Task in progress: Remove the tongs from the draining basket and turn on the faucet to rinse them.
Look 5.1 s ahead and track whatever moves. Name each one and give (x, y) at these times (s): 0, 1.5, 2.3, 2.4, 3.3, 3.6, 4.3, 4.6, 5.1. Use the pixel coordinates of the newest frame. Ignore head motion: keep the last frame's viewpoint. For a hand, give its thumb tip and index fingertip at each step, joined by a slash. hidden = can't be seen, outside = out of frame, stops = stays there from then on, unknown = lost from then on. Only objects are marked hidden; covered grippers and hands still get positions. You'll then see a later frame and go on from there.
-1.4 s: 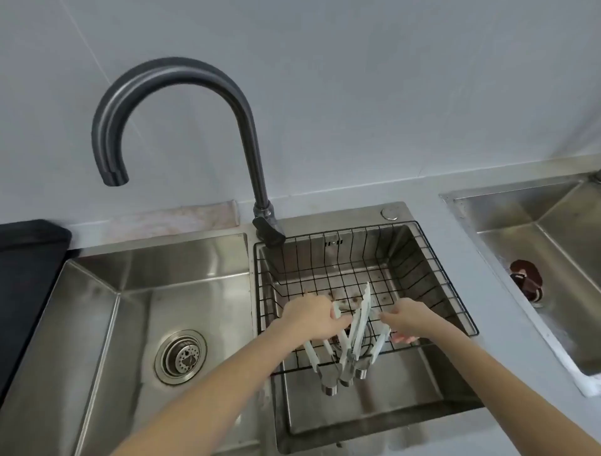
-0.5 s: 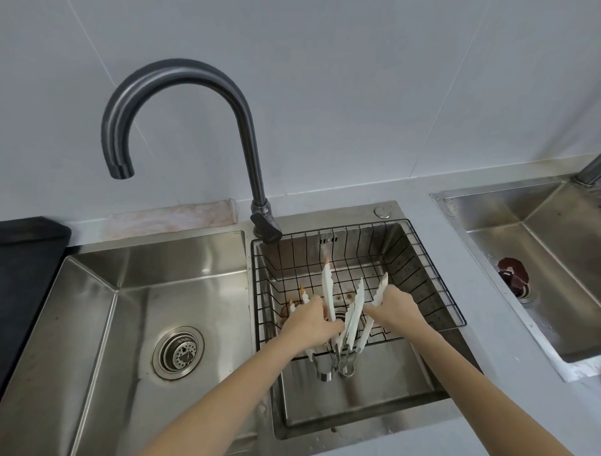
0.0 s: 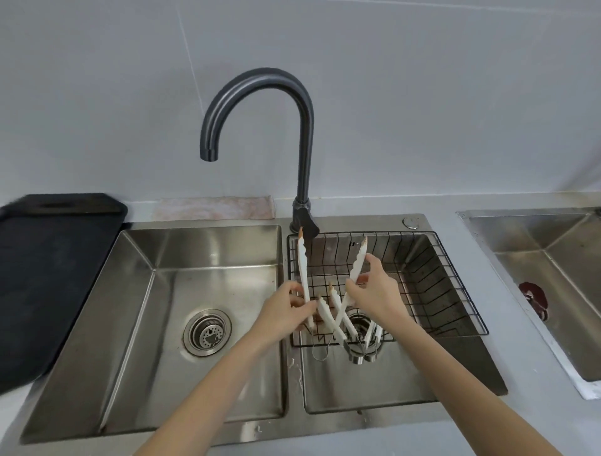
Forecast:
white tongs with metal hinge: (328, 292) (214, 281) (207, 289) (203, 289) (192, 295) (201, 288) (238, 272) (245, 268) (240, 277)
left hand: (318, 297)/(309, 287) (202, 293)/(197, 279) (197, 304)/(191, 288) (193, 304)/(187, 288) (182, 309)/(183, 298) (193, 308)/(203, 303) (236, 290)/(243, 284) (240, 284)/(245, 280) (228, 266)/(240, 268)
right hand: (346, 277)/(357, 252) (298, 226)/(301, 219) (286, 252)/(305, 240) (262, 262)/(272, 258) (222, 238)/(217, 245) (228, 223)/(218, 236) (254, 233)/(248, 242) (260, 234)/(267, 236) (263, 267)/(247, 282)

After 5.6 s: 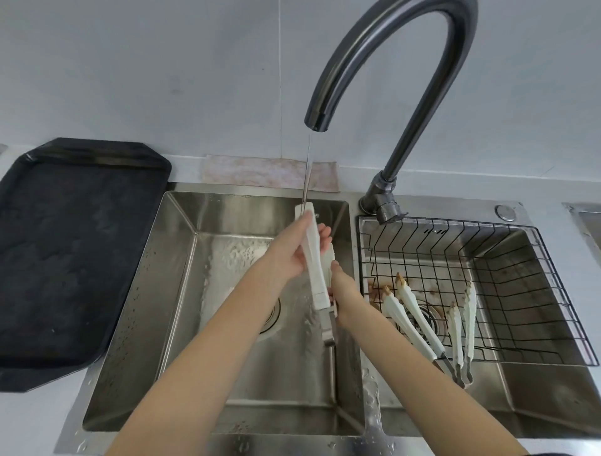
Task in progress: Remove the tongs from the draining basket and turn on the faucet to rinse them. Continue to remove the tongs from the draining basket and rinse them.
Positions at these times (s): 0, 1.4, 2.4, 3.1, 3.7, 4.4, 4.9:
white tongs with metal hinge: (320, 270) (327, 255) (290, 310) (289, 312) stops
left hand: (318, 213)/(326, 224) (313, 233)/(321, 220) (271, 304)/(269, 280) (274, 296)/(275, 282) (293, 284)/(288, 263) (412, 313)/(401, 322) (439, 338)/(397, 340)
right hand: (331, 260)/(315, 268) (315, 226)/(331, 211) (308, 292)/(298, 294) (301, 294)/(302, 293) (322, 282)/(323, 264) (456, 320)/(454, 311) (457, 336)/(459, 323)

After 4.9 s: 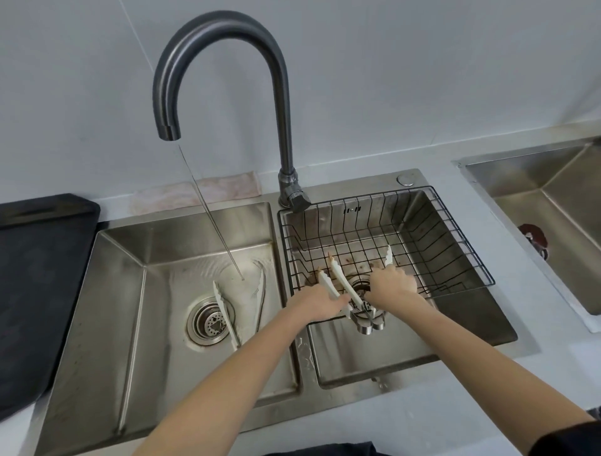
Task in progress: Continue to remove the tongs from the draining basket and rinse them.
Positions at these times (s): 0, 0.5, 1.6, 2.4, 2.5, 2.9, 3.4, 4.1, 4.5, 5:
white tongs with metal hinge: (353, 300) (352, 300) (302, 276) (219, 283) (212, 281) (198, 279) (194, 285) (198, 280) (216, 263) (240, 244)
left hand: (352, 293)/(327, 308) (355, 293)/(346, 307) (275, 260)/(275, 263) (190, 271)/(193, 269) (184, 269)/(187, 267) (171, 268)/(172, 263) (166, 274)/(172, 273) (176, 272)/(188, 279) (197, 259)/(208, 260) (225, 243)/(237, 243)
right hand: (374, 289)/(378, 279) (375, 289)/(372, 281) (312, 271)/(335, 227) (241, 239)/(238, 236) (235, 237)/(230, 232) (222, 237)/(215, 234) (209, 225)/(205, 232) (208, 209)/(191, 214) (216, 200)/(204, 217) (228, 205)/(226, 203)

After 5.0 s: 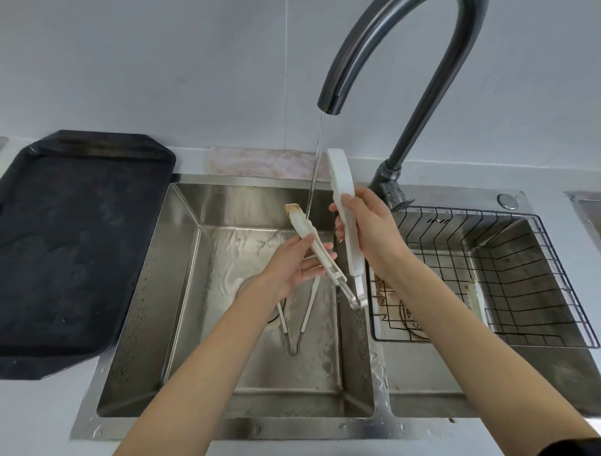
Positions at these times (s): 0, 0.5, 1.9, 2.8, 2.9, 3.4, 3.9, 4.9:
white tongs with metal hinge: (335, 240) (343, 242) (330, 255) (305, 302) (300, 311) (301, 329) (292, 330) (290, 332)
left hand: (316, 233)/(324, 234) (327, 240)/(332, 242) (326, 191)/(325, 189) (285, 292)/(282, 280) (282, 304)/(279, 289) (281, 315)/(276, 304) (273, 316)/(273, 306) (335, 264)/(332, 240)
right hand: (342, 197)/(336, 192) (345, 202)/(348, 182) (337, 247)/(318, 256) (327, 279)/(316, 284) (325, 290)/(318, 293) (324, 310)/(322, 310) (307, 313)/(308, 317) (371, 278)/(378, 246)

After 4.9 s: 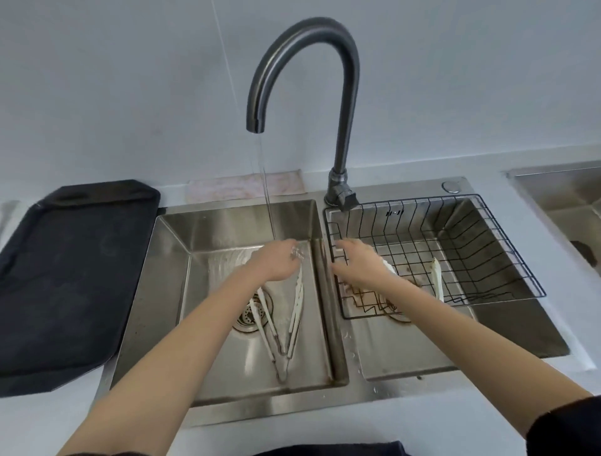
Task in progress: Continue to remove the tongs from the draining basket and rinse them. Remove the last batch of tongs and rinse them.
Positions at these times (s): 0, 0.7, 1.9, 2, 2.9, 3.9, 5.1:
white tongs with metal hinge: (418, 286) (419, 288) (374, 278) (354, 279) (250, 261) (249, 269) (276, 250)
left hand: (298, 256)/(296, 238) (393, 274)/(387, 266) (356, 268)/(354, 273) (339, 271)/(337, 276) (235, 250)/(231, 254) (228, 262)/(239, 267) (265, 248)/(271, 247)
right hand: (329, 262)/(335, 237) (430, 278)/(435, 264) (389, 267)/(397, 247) (376, 260)/(386, 244) (270, 237)/(265, 230) (262, 195)/(253, 209) (270, 191)/(270, 195)

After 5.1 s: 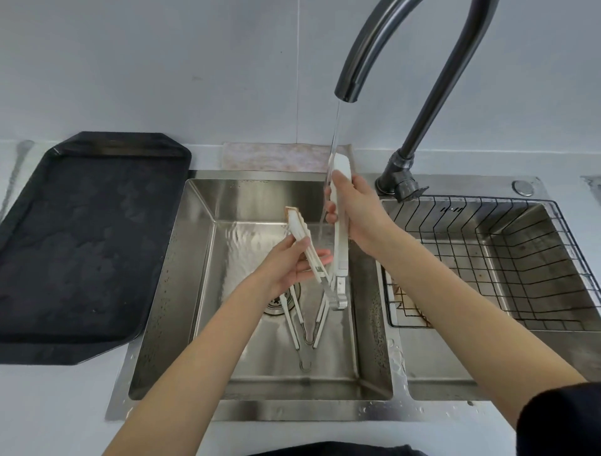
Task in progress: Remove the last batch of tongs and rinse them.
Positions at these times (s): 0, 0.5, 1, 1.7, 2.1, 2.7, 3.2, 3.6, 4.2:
white tongs with metal hinge: (326, 243) (352, 236) (339, 252) (344, 244) (346, 245) (329, 253) (313, 312) (305, 323) (306, 329)
left hand: (314, 239)/(318, 235) (333, 230)/(337, 226) (318, 217)/(320, 221) (340, 178)/(344, 187) (332, 165)/(343, 183) (307, 221)/(308, 215) (287, 300)/(282, 277) (283, 312)/(279, 294) (284, 314)/(282, 298)
right hand: (333, 174)/(331, 179) (362, 175)/(364, 162) (361, 216)/(347, 228) (353, 226)/(337, 240) (361, 218)/(346, 230) (361, 215)/(354, 219) (340, 277)/(334, 279) (335, 292)/(335, 290) (337, 298)/(341, 297)

